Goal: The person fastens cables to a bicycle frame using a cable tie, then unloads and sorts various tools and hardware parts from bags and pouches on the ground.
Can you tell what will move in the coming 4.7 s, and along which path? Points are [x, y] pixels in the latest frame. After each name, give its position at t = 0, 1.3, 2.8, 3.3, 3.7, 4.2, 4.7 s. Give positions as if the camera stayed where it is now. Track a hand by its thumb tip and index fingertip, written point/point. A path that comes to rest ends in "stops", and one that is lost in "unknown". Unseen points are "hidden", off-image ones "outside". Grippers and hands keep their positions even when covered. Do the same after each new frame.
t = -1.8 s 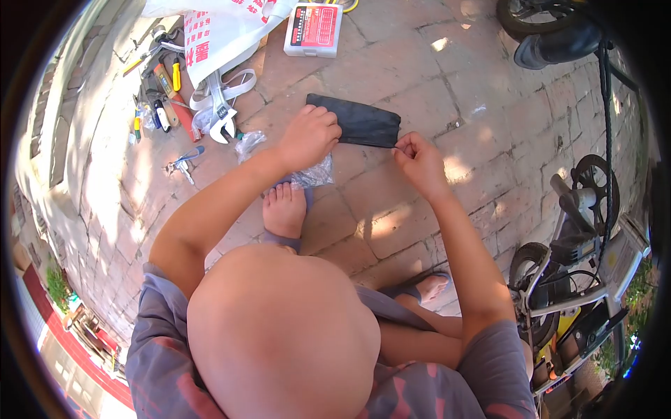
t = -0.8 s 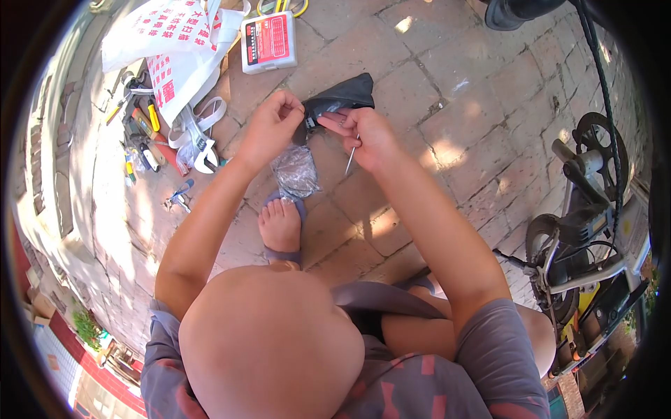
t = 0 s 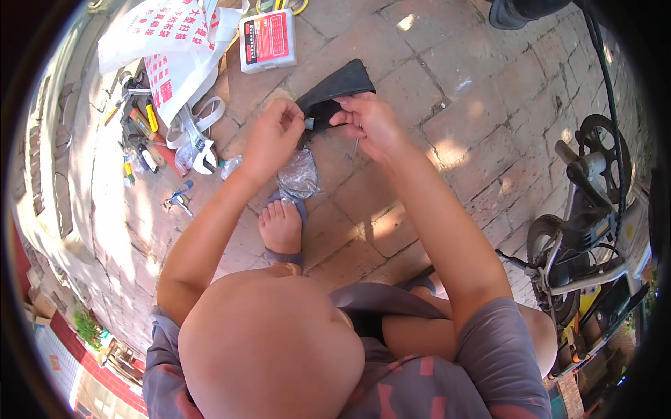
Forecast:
black zip pouch: [335, 92] [339, 104] [328, 106] [331, 103] [335, 84] [361, 77] [376, 78]
white tote bag with red print: [173, 50] [173, 50] [173, 50] [152, 42] [134, 41] [128, 26] [113, 31]
thin metal hex key: [355, 148] [365, 170] [396, 146] hidden hidden hidden hidden
left hand: [299, 117]/[296, 116] [299, 119]/[297, 119] [298, 155]/[294, 152] [217, 53]/[192, 43] [108, 57]/[106, 50] [114, 39]/[110, 40] [118, 60]/[102, 53]
right hand: [344, 103]/[333, 96] [304, 151]/[316, 152] [398, 92]/[398, 99] [338, 112]/[346, 126] [346, 106]/[350, 112] [376, 87]/[379, 96] [398, 82]/[403, 94]

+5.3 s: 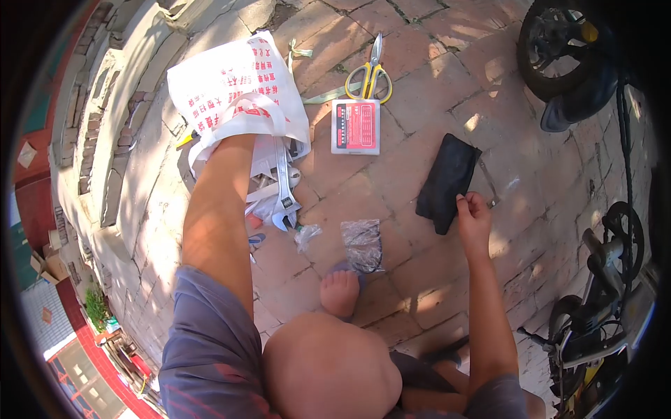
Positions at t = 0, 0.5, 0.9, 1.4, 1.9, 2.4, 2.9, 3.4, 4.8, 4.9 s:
black zip pouch: [448, 182] [446, 181] [446, 183] [449, 186] [448, 185] [448, 184] [448, 182] [447, 183] [446, 210] [446, 211]
white tote bag with red print: [241, 94] [242, 100] [241, 114] [240, 104] [244, 104] [240, 83] [236, 68] [253, 106] [260, 104] [260, 104]
small pale blue packet: hidden hidden [340, 217] [364, 222] stops
left hand: [231, 90]/[237, 86] [230, 108]/[237, 104] [329, 226]/[332, 223] [292, 125]/[285, 121] [272, 122]/[267, 117] [284, 108]/[287, 104] [298, 76]/[303, 81] [308, 156]/[310, 147] [408, 236]/[414, 235] [414, 249]/[415, 244]
right hand: [460, 194]/[461, 203] [457, 189]/[458, 200] [450, 189]/[453, 190] [452, 192]/[452, 192] [452, 188]/[453, 189] [453, 191]/[455, 189] [452, 191]/[456, 189] [454, 188]/[455, 191] [482, 194]/[491, 189] [482, 194]/[486, 190]

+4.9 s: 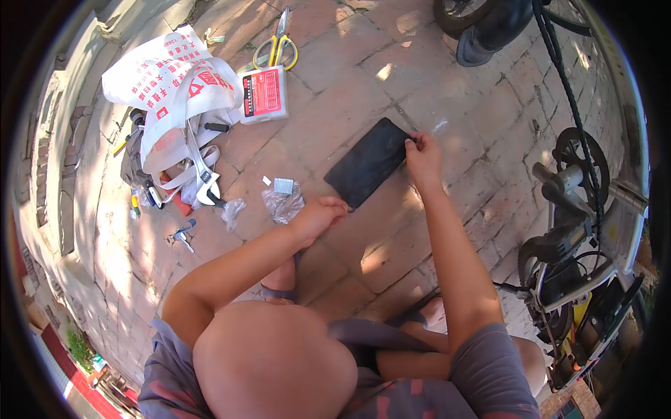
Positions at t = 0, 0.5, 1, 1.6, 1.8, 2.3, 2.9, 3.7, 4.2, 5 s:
black zip pouch: [368, 162] [360, 164] [362, 161] [364, 159] [363, 160] [367, 164] [363, 168] [361, 168] [368, 160] [364, 138]
left hand: [341, 207]/[343, 202] [396, 125]/[394, 128] [389, 128]/[390, 133] [392, 135]/[390, 139] [392, 124]/[393, 127] [402, 133]/[400, 136] [401, 128]/[394, 126] [399, 123]/[394, 122] [403, 126]/[404, 127] [375, 93]/[376, 92]
right hand: [404, 138]/[410, 135] [406, 133]/[404, 130] [405, 139]/[409, 134] [406, 146]/[408, 140] [392, 157]/[394, 154] [409, 150]/[412, 145] [397, 152]/[401, 147] [394, 150]/[398, 146] [402, 139]/[408, 135] [373, 142]/[375, 148]

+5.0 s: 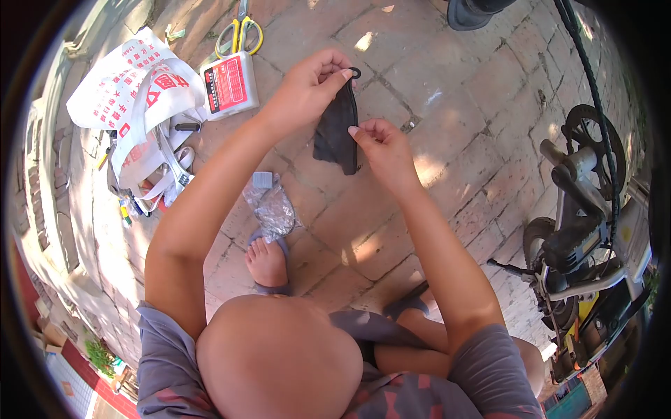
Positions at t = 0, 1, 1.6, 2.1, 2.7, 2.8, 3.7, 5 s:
black zip pouch: [338, 126] [341, 119] [335, 113] [337, 132] [352, 153] [347, 154] [362, 138] [362, 138]
white tote bag with red print: [138, 100] [138, 100] [138, 100] [138, 100] [124, 109] [113, 114] [137, 91] [122, 121]
silver adjustable wrench: [171, 163] [171, 163] [171, 163] [171, 163] [171, 163] [171, 163] [171, 163] [200, 236]
left hand: [347, 69]/[348, 69] [326, 173]/[315, 167] [320, 179]/[318, 170] [320, 201]/[316, 195] [153, 163]/[139, 160] [108, 168]/[93, 176] [162, 97]/[163, 102] [228, 196]/[238, 184]
right hand: [352, 127]/[356, 132] [356, 119]/[354, 126] [322, 171]/[337, 173] [352, 130]/[359, 131] [376, 91]/[383, 101] [365, 94]/[375, 102] [266, 163]/[275, 158] [278, 175]/[268, 153]

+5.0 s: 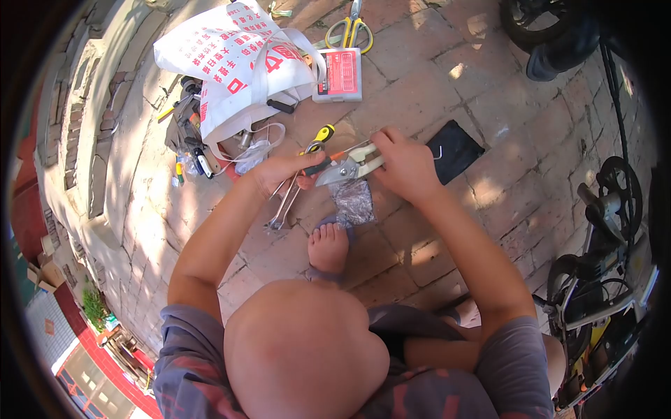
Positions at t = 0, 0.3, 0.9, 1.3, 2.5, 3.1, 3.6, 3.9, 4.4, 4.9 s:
white tote bag with red print: [236, 68] [236, 68] [217, 46] [247, 49] [184, 82] [232, 99] [246, 101] [203, 87] [219, 93] [207, 97]
silver adjustable wrench: [285, 204] [302, 185] [256, 202] stops
cream-handled pruning shears: [354, 166] [420, 95] [412, 101] stops
yellow and black screwdriver: [318, 141] [325, 130] [342, 125] stops
green and orange screwdriver: [330, 160] [344, 152] [340, 165] stops
silver open-end wrenches: hidden hidden hidden hidden hidden [312, 117] [362, 197] stops
small black rubber patch: hidden hidden hidden hidden hidden [234, 114] [240, 130] [269, 128] [290, 127] [374, 230]
left hand: [334, 171]/[340, 164] [333, 156]/[330, 140] [179, 41]/[178, 24] [205, 12]/outside [180, 88]/[190, 74] [198, 75]/[206, 70] [209, 89]/[215, 78] [216, 103]/[224, 96] [225, 129]/[231, 109] [221, 125]/[223, 103]
right hand: [380, 165]/[376, 143] [420, 121]/[433, 112] [389, 131]/[390, 127] [314, 123]/[314, 114] [255, 79]/[259, 69] [294, 128]/[300, 123] [319, 191]/[331, 178] [276, 104]/[295, 104] [293, 129]/[304, 124] [302, 127]/[308, 124]

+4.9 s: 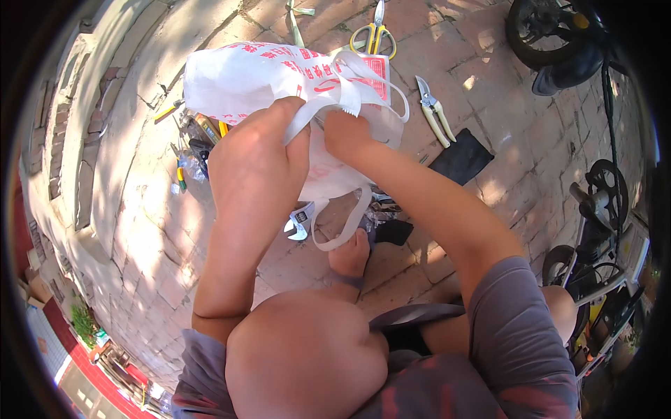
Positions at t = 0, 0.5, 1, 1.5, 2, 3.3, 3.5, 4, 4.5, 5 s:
white tote bag with red print: [285, 89] [267, 82] [268, 68] [278, 86] [533, 72] [147, 114] [146, 32] outside outside hidden
black-handled screwdriver: hidden hidden hidden hidden hidden [408, 149] [426, 164] [400, 161] stops
left hand: [306, 124]/[309, 99] [294, 116]/[295, 94] [288, 112]/[290, 88] [187, 58]/[184, 28] [356, 276]/[441, 287] [150, 81]/[157, 69] [175, 44]/[182, 32] [390, 82]/[373, 62] [389, 102]/[390, 95] [336, 221]/[336, 216]
right hand: [329, 131]/[335, 128] [323, 128]/[324, 125] [248, 78]/[244, 70] [326, 129]/[326, 138] [349, 79]/[349, 78] [411, 105]/[396, 112] [436, 127]/[425, 132] [419, 143]/[418, 143] [452, 134]/[448, 133] [421, 107]/[421, 112]

